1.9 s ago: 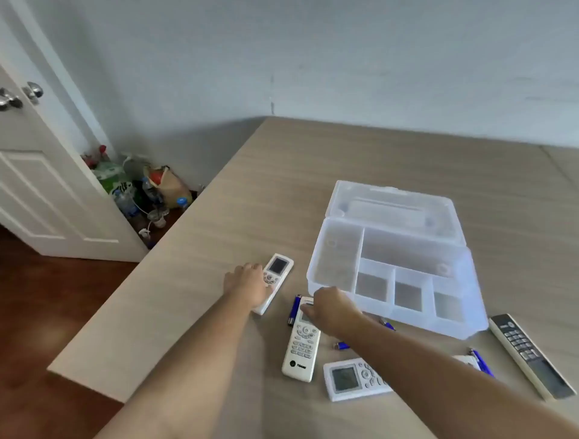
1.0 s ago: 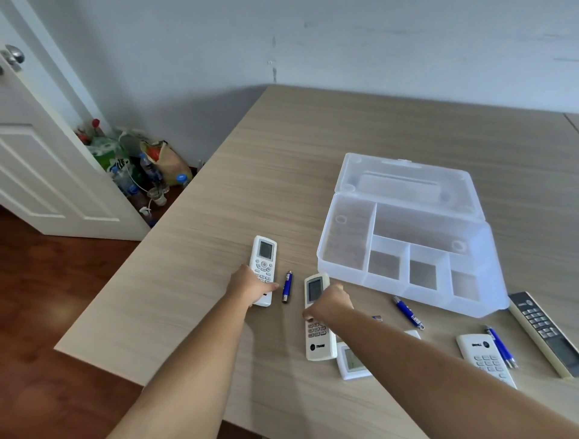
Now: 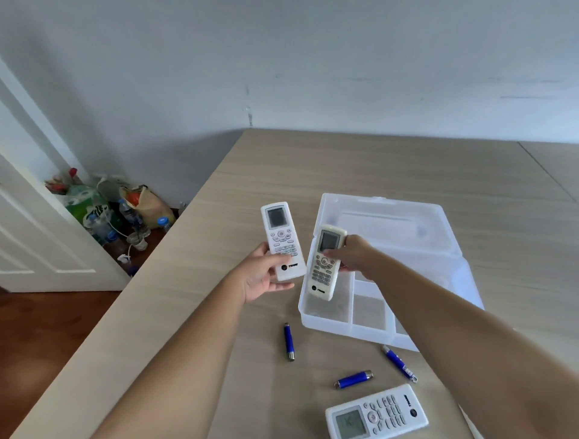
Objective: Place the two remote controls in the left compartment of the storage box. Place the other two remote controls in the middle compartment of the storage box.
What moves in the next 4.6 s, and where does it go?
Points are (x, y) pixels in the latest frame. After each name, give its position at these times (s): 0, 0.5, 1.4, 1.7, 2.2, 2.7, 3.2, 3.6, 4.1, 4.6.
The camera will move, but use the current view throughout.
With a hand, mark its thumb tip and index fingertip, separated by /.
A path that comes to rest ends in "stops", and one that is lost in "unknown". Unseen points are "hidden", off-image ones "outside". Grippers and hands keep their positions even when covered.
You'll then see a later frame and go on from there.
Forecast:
small white remote control: (283, 241) (301, 238) (326, 278) (324, 286) stops
cream remote control: (326, 262) (322, 290) (319, 315) hidden hidden hidden hidden hidden hidden hidden
wide white remote control: (376, 415) (376, 415) (376, 415) (376, 415) (376, 415) (376, 415) (379, 416) (389, 416) (370, 282) (366, 246)
wide white remote control: (500, 438) (500, 438) (500, 438) (500, 438) (500, 438) (500, 438) outside outside (482, 289) (436, 244)
left hand: (292, 259)/(288, 248) (302, 223)/(306, 228) (335, 258)/(337, 245) (331, 268)/(332, 253) (325, 271)/(327, 248) (417, 362)/(402, 358) (401, 427)/(391, 397) (434, 410)/(412, 393) (395, 247)/(378, 254) (370, 244)/(373, 240)
right hand: (324, 255)/(328, 253) (325, 276)/(332, 265) (350, 269)/(355, 259) (351, 268)/(356, 258) (350, 267)/(356, 259) (465, 331)/(460, 334) (474, 426)/(498, 414) (464, 404)/(496, 420) (434, 260)/(436, 263) (431, 233)/(438, 242)

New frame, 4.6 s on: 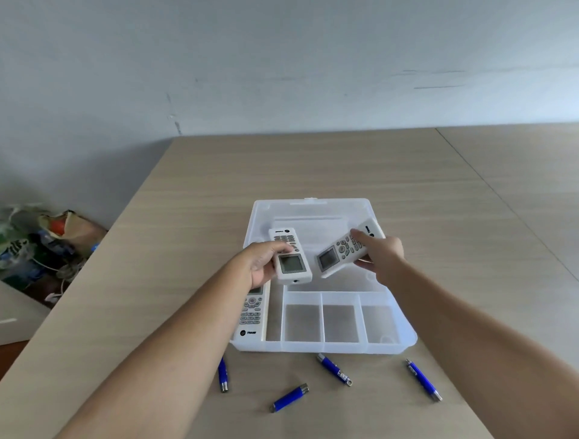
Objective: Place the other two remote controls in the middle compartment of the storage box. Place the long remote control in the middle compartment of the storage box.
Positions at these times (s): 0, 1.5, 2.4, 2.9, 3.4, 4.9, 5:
wide white remote control: (289, 255) (321, 255) (323, 270) (318, 279) stops
wide white remote control: (348, 247) (319, 286) stops
long black-faced remote control: (455, 349) (455, 349) (455, 349) (455, 349) (464, 354) (323, 267) (321, 268)
left hand: (291, 254)/(293, 249) (310, 267)/(303, 247) (302, 282)/(295, 270) (405, 275)/(406, 275) (435, 322)/(446, 319) (293, 296)/(288, 286) (294, 296)/(288, 287)
right hand: (350, 233)/(358, 241) (345, 247)/(341, 250) (346, 266)/(355, 275) (457, 271)/(450, 279) (469, 386)/(480, 362) (320, 258)/(311, 257) (317, 257)/(309, 256)

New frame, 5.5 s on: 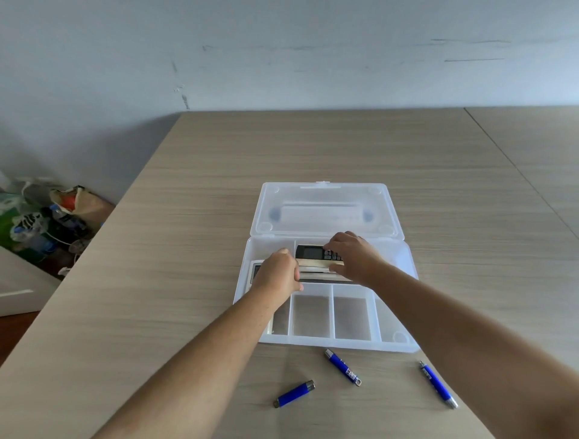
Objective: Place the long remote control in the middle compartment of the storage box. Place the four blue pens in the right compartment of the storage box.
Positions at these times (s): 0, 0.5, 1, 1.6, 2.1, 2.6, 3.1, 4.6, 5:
blue pen: (225, 355) (225, 355) (225, 355) (225, 355) (225, 355) (225, 355) (225, 355) (349, 285) (363, 303)
blue pen: (295, 393) (295, 393) (302, 389) (313, 334) (390, 288) (400, 315) (395, 329) stops
blue pen: (343, 367) (343, 367) (342, 371) (383, 345) (404, 314) (398, 337) stops
blue pen: (438, 384) (438, 384) (438, 384) (438, 384) (438, 384) (438, 384) (438, 384) (392, 299) (387, 310)
left hand: (302, 287)/(297, 280) (303, 278)/(298, 272) (310, 384)/(294, 373) (314, 344)/(305, 346) (391, 298)/(386, 297) (393, 321)/(389, 320) (388, 300)/(387, 302) (347, 296)/(339, 293) (362, 312)/(356, 307)
right hand: (329, 265)/(322, 243) (334, 249)/(327, 239) (349, 378)/(352, 379) (390, 365)/(388, 364) (417, 306)/(409, 304) (434, 296)/(420, 293) (480, 336)/(453, 334) (398, 300)/(398, 300) (401, 306)/(399, 314)

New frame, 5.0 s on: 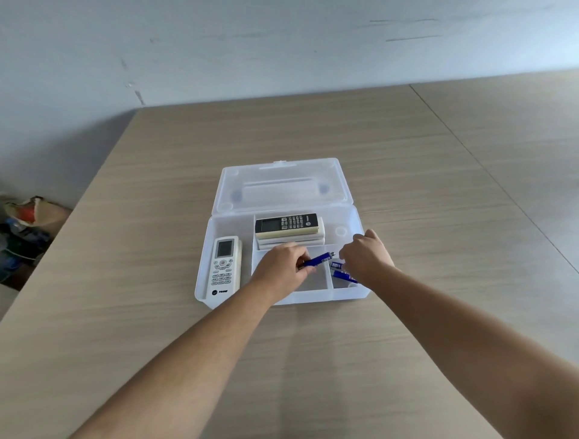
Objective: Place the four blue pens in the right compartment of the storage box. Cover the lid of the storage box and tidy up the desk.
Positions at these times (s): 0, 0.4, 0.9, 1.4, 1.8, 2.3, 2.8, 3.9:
blue pen: (317, 261) (350, 269) (344, 265) (344, 265) (344, 265) (344, 265) (344, 265) hidden
translucent storage box lid: (281, 186) (281, 186) (281, 186) (281, 186) (280, 184) (278, 158) (287, 230) (286, 251)
left hand: (315, 267)/(310, 263) (338, 266)/(341, 261) (335, 260)/(338, 257) (223, 194)/(207, 189) (230, 198)/(223, 208) (180, 149)/(205, 166) (217, 242)/(215, 235) (250, 279)/(231, 248)
right hand: (352, 259)/(350, 267) (373, 257)/(373, 260) (373, 254)/(372, 260) (351, 175)/(355, 183) (337, 184)/(345, 192) (360, 142)/(350, 153) (356, 209)/(347, 216) (274, 283)/(282, 248)

